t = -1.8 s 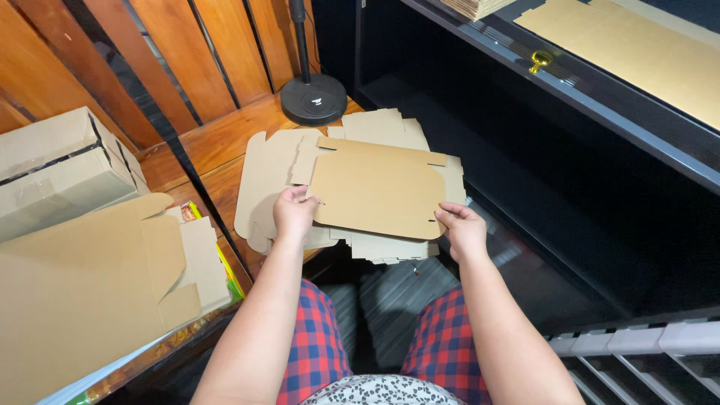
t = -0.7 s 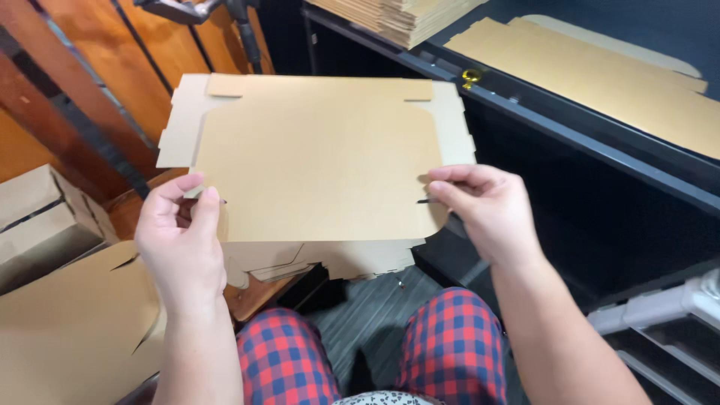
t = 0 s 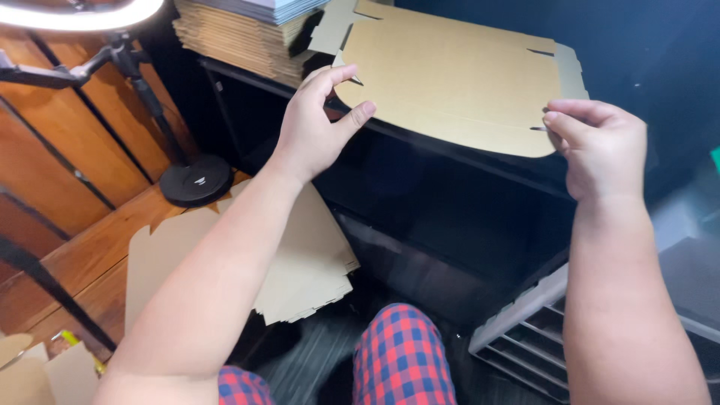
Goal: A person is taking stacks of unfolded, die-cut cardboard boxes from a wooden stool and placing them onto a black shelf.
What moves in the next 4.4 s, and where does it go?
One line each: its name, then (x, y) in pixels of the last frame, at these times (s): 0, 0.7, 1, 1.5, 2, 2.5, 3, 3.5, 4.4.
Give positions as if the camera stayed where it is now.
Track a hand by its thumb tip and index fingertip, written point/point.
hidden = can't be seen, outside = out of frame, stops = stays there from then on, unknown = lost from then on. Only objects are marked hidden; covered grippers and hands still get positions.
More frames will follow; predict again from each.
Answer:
die-cut cardboard box blank: (452, 77) (457, 73) (451, 88) (451, 90) (452, 91) (452, 91) (451, 89) (451, 87) (427, 90)
left hand: (371, 105)/(356, 69) (387, 90)/(381, 54) (382, 100)/(373, 70) (382, 102)/(374, 81) (377, 99)/(374, 82) (376, 98)/(374, 85) (376, 96)/(374, 86) (376, 95)/(374, 82) (266, 214)/(263, 201)
right hand: (546, 114)/(553, 105) (531, 103)/(531, 99) (520, 114)/(522, 107) (520, 120)/(521, 112) (521, 121)/(525, 113) (521, 123)/(524, 115) (510, 117)/(515, 110) (476, 126)/(496, 122) (459, 141)/(460, 156)

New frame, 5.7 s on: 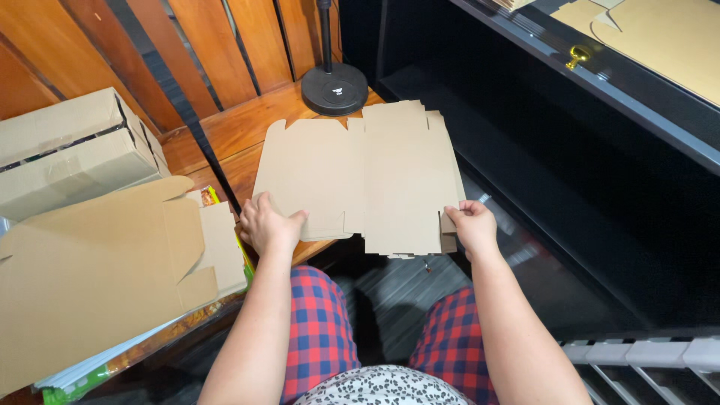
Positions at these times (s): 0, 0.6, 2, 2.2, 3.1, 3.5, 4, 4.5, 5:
die-cut cardboard box blank: (360, 180) (366, 179) (425, 175) (425, 175) (364, 154) (359, 157) (370, 131) (594, 58) outside
left hand: (305, 210)/(266, 194) (285, 163)/(250, 149) (390, 200)/(372, 180) (391, 189)/(364, 170) (322, 170)/(301, 168) (287, 172)/(274, 173) (263, 170)/(262, 165) (429, 109)/(431, 75) outside
right hand: (449, 207)/(455, 207) (454, 210)/(460, 203) (451, 208)/(455, 202) (454, 208)/(457, 201) (424, 207)/(434, 198) (428, 209)/(437, 204) (470, 194)/(483, 174) outside outside

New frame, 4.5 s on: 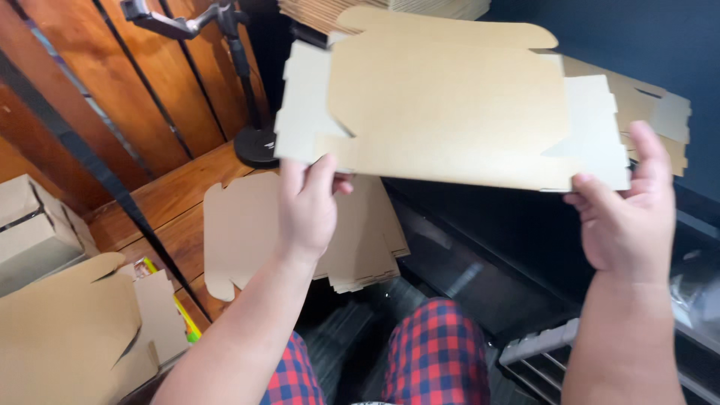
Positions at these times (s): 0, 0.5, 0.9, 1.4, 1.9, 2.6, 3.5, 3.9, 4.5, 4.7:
die-cut cardboard box blank: (448, 104) (641, 41) (641, 40) (616, 57) (615, 70) (618, 74) (623, 73) (464, 77) stops
left hand: (329, 157)/(327, 130) (451, 57)/outside (469, 62)/(465, 36) (459, 64)/(468, 48) (460, 74)/(467, 61) (457, 74)/(465, 67) (461, 76)/(461, 59) (341, 193)/(339, 180) (267, 249)/(262, 238) (267, 249)/(262, 239)
right hand: (581, 176)/(635, 128) (689, 135)/(701, 117) (644, 134)/(674, 112) (632, 138)/(658, 120) (627, 146)/(654, 130) (626, 149)/(654, 133) (632, 143)/(661, 132) unknown

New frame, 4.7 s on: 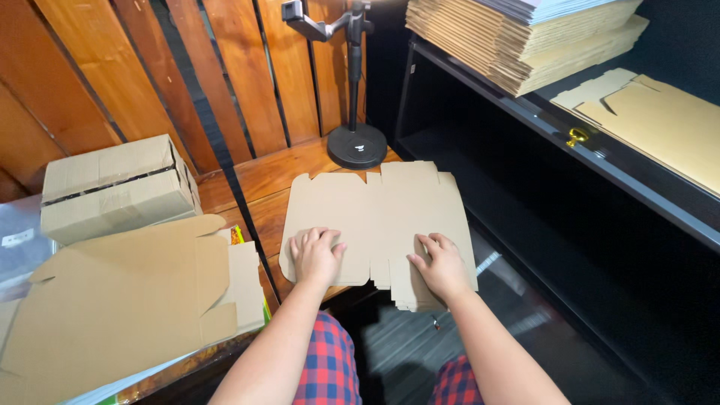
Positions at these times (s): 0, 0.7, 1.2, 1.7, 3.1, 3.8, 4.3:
die-cut cardboard box blank: (375, 231) (375, 231) (377, 226) (381, 219) (434, 225) (434, 230) (442, 248)
left hand: (341, 247)/(338, 236) (319, 244)/(286, 223) (302, 234)/(281, 228) (288, 212)/(306, 206) (395, 244)/(383, 231) (399, 237)/(386, 213) (382, 239)/(391, 214)
right hand: (412, 255)/(419, 239) (402, 252)/(408, 233) (401, 253)/(408, 233) (402, 252)/(409, 232) (485, 242)/(491, 230) (479, 250)/(487, 241) (506, 242)/(515, 230)

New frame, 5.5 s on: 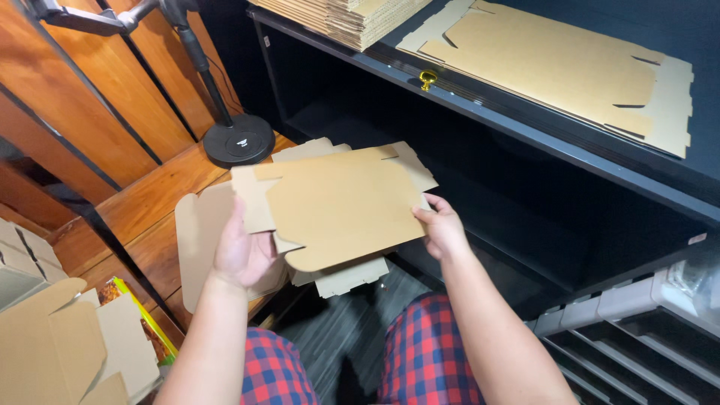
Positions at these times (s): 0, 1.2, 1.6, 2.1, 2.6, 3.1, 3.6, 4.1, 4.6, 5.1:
die-cut cardboard box blank: (340, 207) (273, 193) (352, 125) (547, 22) (557, 25) (544, 53) (541, 57) stops
left hand: (233, 197)/(281, 195) (175, 242)/(137, 202) (242, 184)/(188, 143) (459, 55)/outside (478, 39)/outside (469, 62)/(467, 21) (467, 69)/(468, 46) (459, 71)/(464, 49) (454, 67)/(461, 48) (446, 64)/(456, 51)
right hand: (414, 209)/(421, 195) (395, 214)/(391, 200) (523, 175)/(527, 147) (674, 94)/(683, 77) (661, 66)/(662, 56) (637, 83)/(633, 80) (633, 99)/(633, 94) (614, 122)/(645, 104) (616, 122)/(646, 106) (613, 120)/(629, 105)

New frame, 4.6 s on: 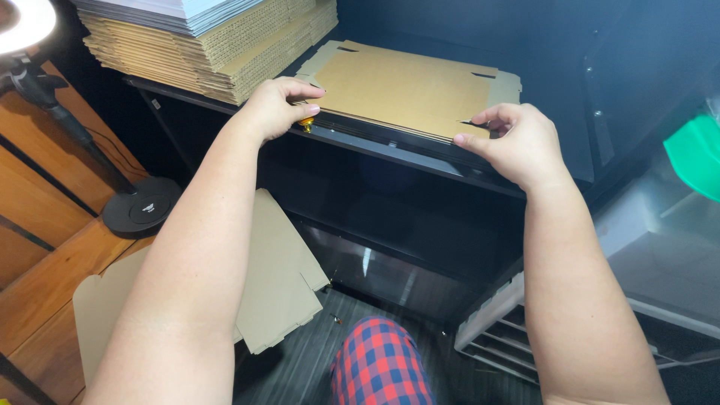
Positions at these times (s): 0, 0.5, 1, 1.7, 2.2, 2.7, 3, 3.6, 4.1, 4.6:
die-cut cardboard box blank: (403, 90) (403, 90) (406, 91) (393, 98) (279, 124) stops
die-cut cardboard box blank: (254, 283) (254, 283) (254, 283) (254, 283) (254, 283) (254, 283) (254, 283) (159, 304) (158, 300) (213, 252)
left hand: (320, 111)/(322, 93) (314, 108)/(321, 95) (381, 139)/(377, 108) (364, 201)/(359, 146) (142, 333)/(102, 327) (122, 357)/(74, 365) (119, 356)/(62, 369) (111, 362)/(60, 366) (67, 332)/(23, 336) (214, 265)/(216, 258)
right hand: (457, 140)/(477, 123) (455, 139)/(464, 124) (455, 138)/(458, 136) (462, 136)/(470, 117) (337, 203)/(338, 208) (234, 293)/(233, 271) (230, 295)/(234, 272) (230, 296)/(235, 271) (225, 302)/(230, 272) (211, 301)/(225, 274)

